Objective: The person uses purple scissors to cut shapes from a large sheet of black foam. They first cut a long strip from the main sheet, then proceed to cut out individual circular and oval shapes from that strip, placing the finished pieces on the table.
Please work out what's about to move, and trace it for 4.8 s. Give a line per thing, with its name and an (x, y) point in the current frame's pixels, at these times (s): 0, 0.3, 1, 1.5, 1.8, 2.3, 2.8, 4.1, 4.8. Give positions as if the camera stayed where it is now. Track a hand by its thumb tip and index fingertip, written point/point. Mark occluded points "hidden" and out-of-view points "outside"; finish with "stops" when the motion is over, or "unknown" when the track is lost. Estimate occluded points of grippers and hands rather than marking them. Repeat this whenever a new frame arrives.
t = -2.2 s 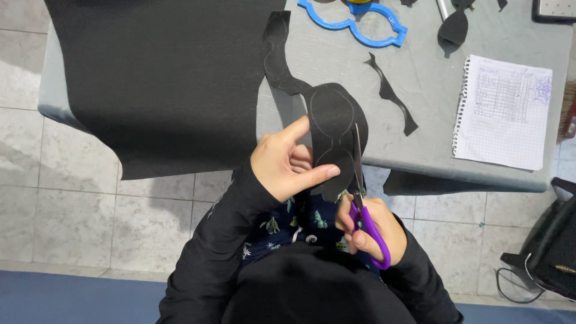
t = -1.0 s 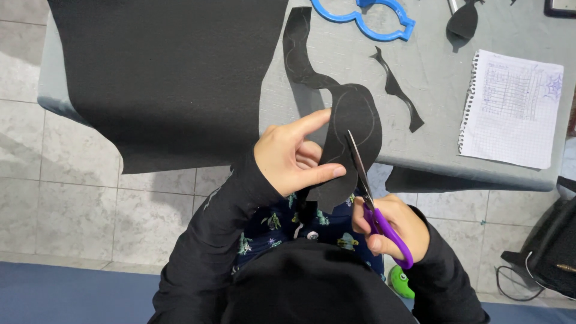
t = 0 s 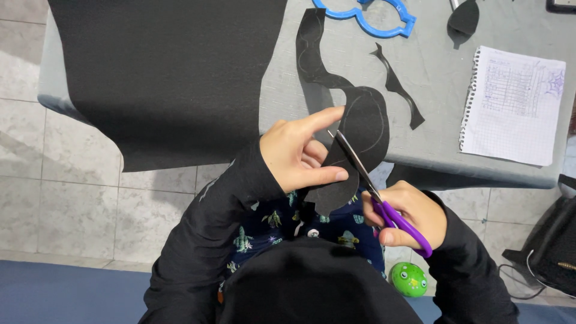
purple-handled scissors: (374, 193) (375, 193) (365, 200) (361, 203) (360, 203) (359, 200) (362, 194) (365, 186) (366, 191)
long black foam strip: (356, 101) (358, 103) (351, 105) (344, 109) (342, 109) (338, 108) (331, 118) (329, 128) (328, 125)
left hand: (340, 175)/(345, 111) (342, 176)/(348, 111) (344, 165)/(335, 110) (340, 173)/(328, 120) (340, 173)/(326, 121) (341, 156)/(326, 110) (341, 162)/(321, 117) (341, 167)/(320, 129) (335, 158)/(313, 111)
right hand: (378, 247)/(381, 228) (377, 244)/(384, 227) (336, 229)/(338, 234) (330, 228)/(326, 220) (327, 225)/(328, 226) (328, 227)/(337, 238) (327, 220)/(332, 221) (333, 221)/(335, 218) (336, 225)/(335, 230)

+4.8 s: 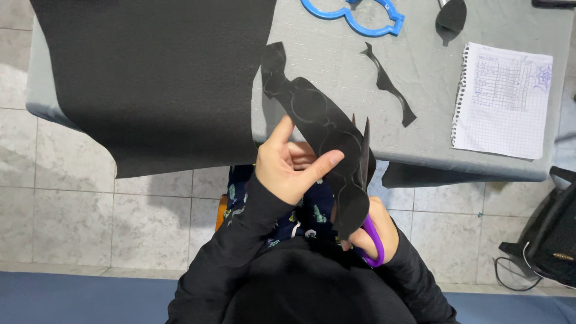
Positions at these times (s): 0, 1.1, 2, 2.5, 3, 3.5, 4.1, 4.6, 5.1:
long black foam strip: (324, 124) (325, 120) (334, 127) (341, 130) (349, 131) (359, 132) (359, 131) (352, 136) (354, 138)
left hand: (332, 157)/(309, 111) (337, 154)/(315, 102) (342, 161)/(322, 107) (343, 161)/(327, 108) (346, 169)/(335, 108) (351, 173)/(346, 112) (352, 174)/(345, 114) (351, 167)/(333, 113) (352, 173)/(336, 120)
right hand: (335, 223)/(335, 229) (344, 225)/(357, 235) (349, 230)/(361, 230) (352, 232)/(363, 229) (358, 233)/(372, 229) (362, 234)/(372, 226) (361, 230)/(374, 227) (344, 224)/(330, 171) (340, 223)/(319, 178)

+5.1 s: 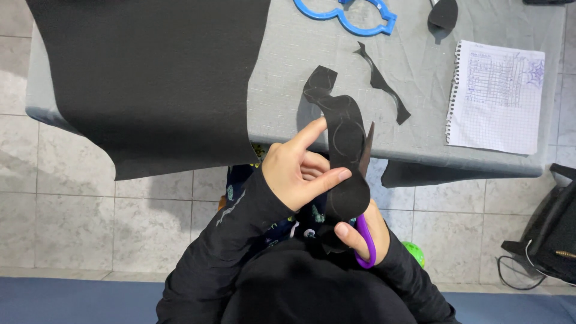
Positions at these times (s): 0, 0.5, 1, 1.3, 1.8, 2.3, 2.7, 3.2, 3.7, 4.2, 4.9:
purple-handled scissors: (363, 191) (362, 187) (359, 184) (365, 180) (359, 170) (344, 152) (339, 144) (361, 133) (417, 119) (417, 127) (356, 197)
long black foam strip: (346, 139) (350, 135) (356, 100) (368, 118) (362, 110) (354, 78) (341, 64) (343, 58) stops
two-lobed black foam cutout: hidden hidden hidden hidden hidden hidden (305, 140) (316, 174) (351, 121) (353, 123) (339, 107)
left hand: (347, 174)/(331, 122) (347, 174)/(339, 153) (337, 154)/(336, 153) (335, 154)/(332, 155) (332, 145)/(328, 144) (318, 123)/(316, 125) (315, 132)/(315, 132) (322, 173)/(324, 151) (349, 143)/(345, 137) (350, 145)/(344, 149) (347, 137)/(335, 149)
right hand: (336, 224)/(315, 179) (333, 216)/(324, 203) (351, 230)/(352, 217) (366, 226)/(369, 215) (354, 215)/(369, 211) (335, 189)/(353, 190) (336, 181)/(345, 184) (336, 167)/(338, 163) (367, 137)/(368, 135) (369, 149)/(371, 148) (345, 237)/(339, 222)

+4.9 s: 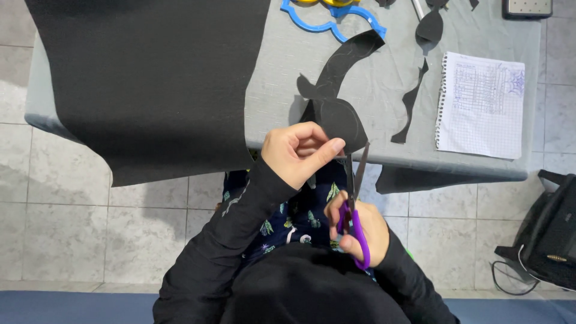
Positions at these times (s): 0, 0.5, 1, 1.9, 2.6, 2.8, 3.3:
two-lobed black foam cutout: (333, 114) (344, 110) (344, 110) (340, 112) (329, 107) (326, 114) (336, 120)
left hand: (341, 142)/(330, 154) (341, 151)/(336, 157) (343, 155)/(337, 161) (345, 157)/(339, 157) (331, 145)/(319, 113) (326, 148)/(318, 118) (310, 145)/(313, 130)
right hand: (341, 238)/(336, 226) (333, 234)/(336, 212) (333, 231)/(340, 216) (328, 231)/(339, 220) (325, 230)/(336, 218) (325, 235)/(335, 221) (332, 228)/(340, 219)

